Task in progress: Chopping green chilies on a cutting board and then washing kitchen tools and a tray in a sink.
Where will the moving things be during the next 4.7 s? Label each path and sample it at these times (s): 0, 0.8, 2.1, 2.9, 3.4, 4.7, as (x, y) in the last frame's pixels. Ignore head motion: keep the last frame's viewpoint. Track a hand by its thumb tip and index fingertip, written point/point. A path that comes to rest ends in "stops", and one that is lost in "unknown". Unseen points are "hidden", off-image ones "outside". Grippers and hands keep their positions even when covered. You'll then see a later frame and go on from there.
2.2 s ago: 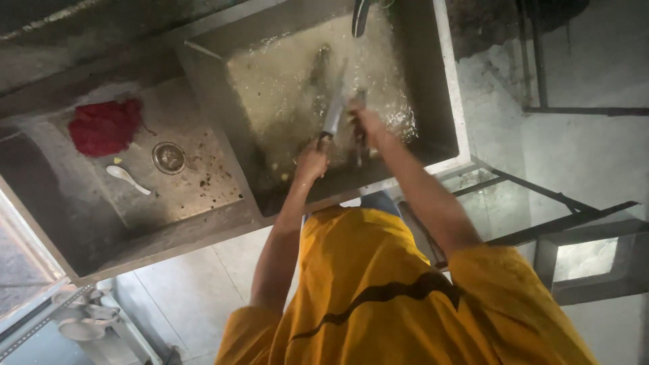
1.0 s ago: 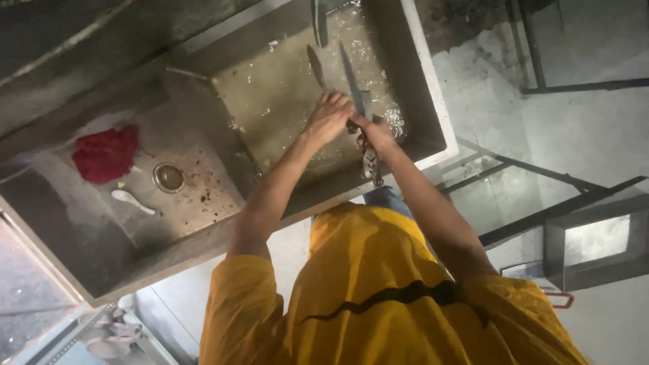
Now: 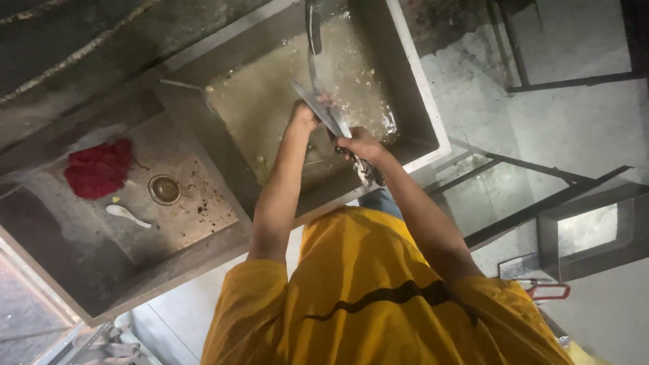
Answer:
black-handled pointed knife: (322, 114) (377, 139) (564, 129) (562, 295) stops
bunch of knives and metal utensils: (348, 144) (414, 185) (506, 134) (522, 283) stops
black-handled cleaver: hidden hidden hidden (310, 126) (310, 126) (314, 112)
left hand: (327, 94)/(331, 95) (312, 80)/(310, 73) (201, 293)/(204, 315) outside (266, 243)/(238, 259) (328, 113)/(332, 115)
right hand: (337, 142)/(338, 142) (397, 181)/(392, 186) (545, 136)/(552, 141) (504, 203)/(514, 198) (314, 134)/(309, 131) (304, 101)/(291, 79)

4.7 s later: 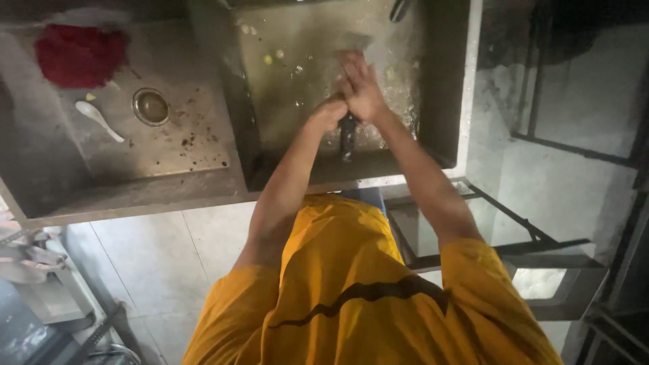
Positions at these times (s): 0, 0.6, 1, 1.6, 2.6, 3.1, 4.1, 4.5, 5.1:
black-handled cleaver: (350, 93) (360, 72) (356, 84) (296, 83) (340, 49) (339, 74) hidden hidden hidden
wire loop tongs: hidden hidden hidden hidden (369, 50) hidden (449, 204) (612, 185) (641, 244)
left hand: (364, 100)/(366, 104) (360, 72)/(357, 93) (362, 107)/(356, 113) (314, 101)/(311, 112) (366, 57)/(369, 69) (355, 83)/(355, 89) unknown
right hand: (350, 80)/(347, 53) (373, 56)/(369, 46) (371, 52)/(374, 36) (318, 153)/(314, 146) (362, 80)/(368, 64) outside (464, 155)/(446, 149) (544, 182)/(542, 155) (568, 231)/(581, 208)

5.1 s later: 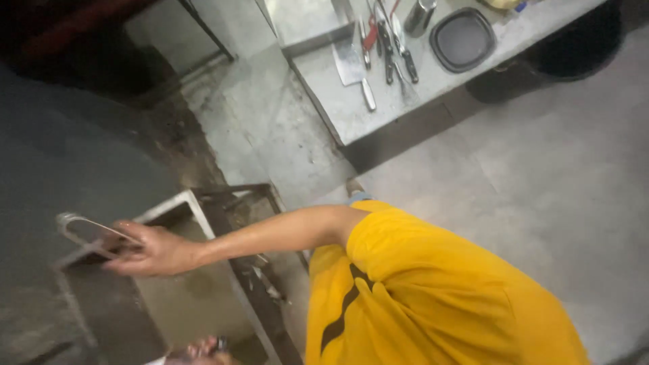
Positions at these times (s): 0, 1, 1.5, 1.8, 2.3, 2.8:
black-handled cleaver: hidden (375, 105) (397, 79) stops
wire loop tongs: (101, 237) (401, 54) (385, 25) (385, 25) hidden hidden
right hand: (129, 273)/(121, 258) (400, 94)/(408, 81) (423, 73)/(413, 80) (501, 35)/(487, 50) (335, 37)/(342, 35) outside

